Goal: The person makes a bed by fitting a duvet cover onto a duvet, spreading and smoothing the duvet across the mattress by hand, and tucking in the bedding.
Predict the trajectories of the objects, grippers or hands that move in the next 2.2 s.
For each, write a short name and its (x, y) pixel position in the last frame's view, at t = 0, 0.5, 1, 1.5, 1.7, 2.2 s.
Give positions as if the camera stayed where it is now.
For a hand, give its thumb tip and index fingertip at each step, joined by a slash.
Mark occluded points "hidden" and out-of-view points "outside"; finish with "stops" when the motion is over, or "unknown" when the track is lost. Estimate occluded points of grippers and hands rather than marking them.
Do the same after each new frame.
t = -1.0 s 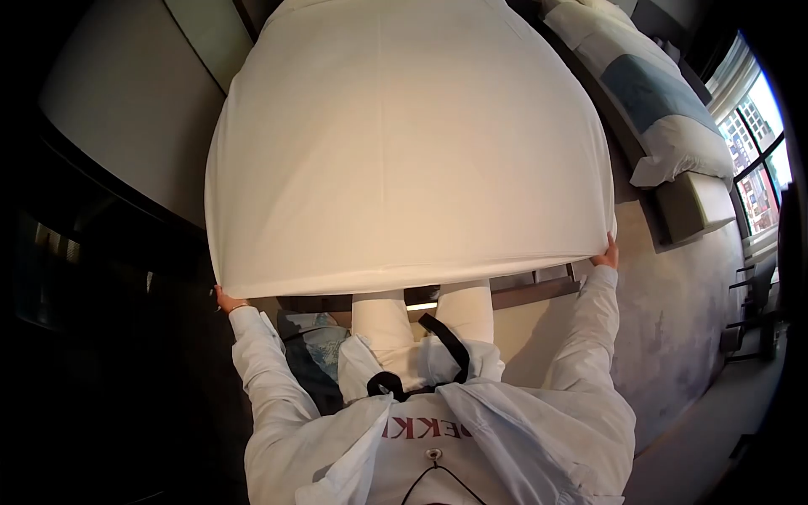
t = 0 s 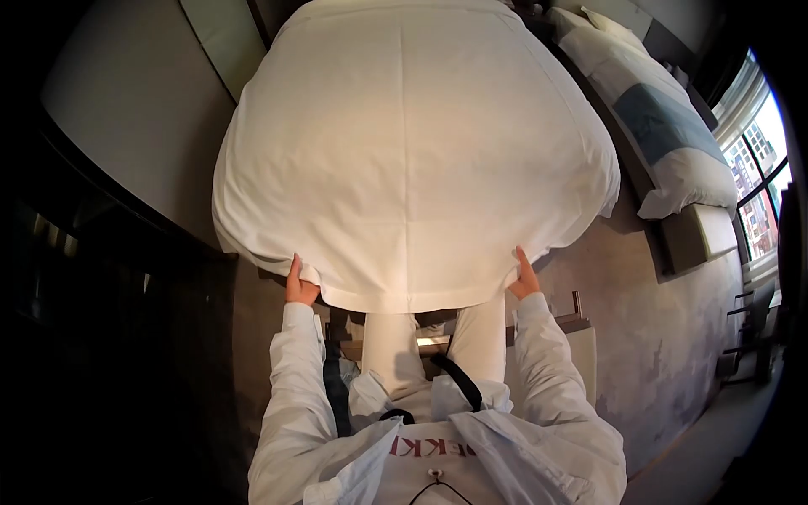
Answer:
white duvet: (407, 151) (425, 163) (415, 173) (411, 152) (407, 127) (408, 167)
left hand: (298, 256)/(308, 254) (293, 273)/(305, 266) (299, 311)/(291, 310) (386, 165)/(395, 163) (416, 181)/(425, 185) (325, 229)/(323, 226)
right hand: (520, 253)/(510, 249) (563, 281)/(555, 273) (541, 298)/(542, 298) (485, 173)/(479, 168) (437, 192)/(425, 182) (525, 224)/(527, 217)

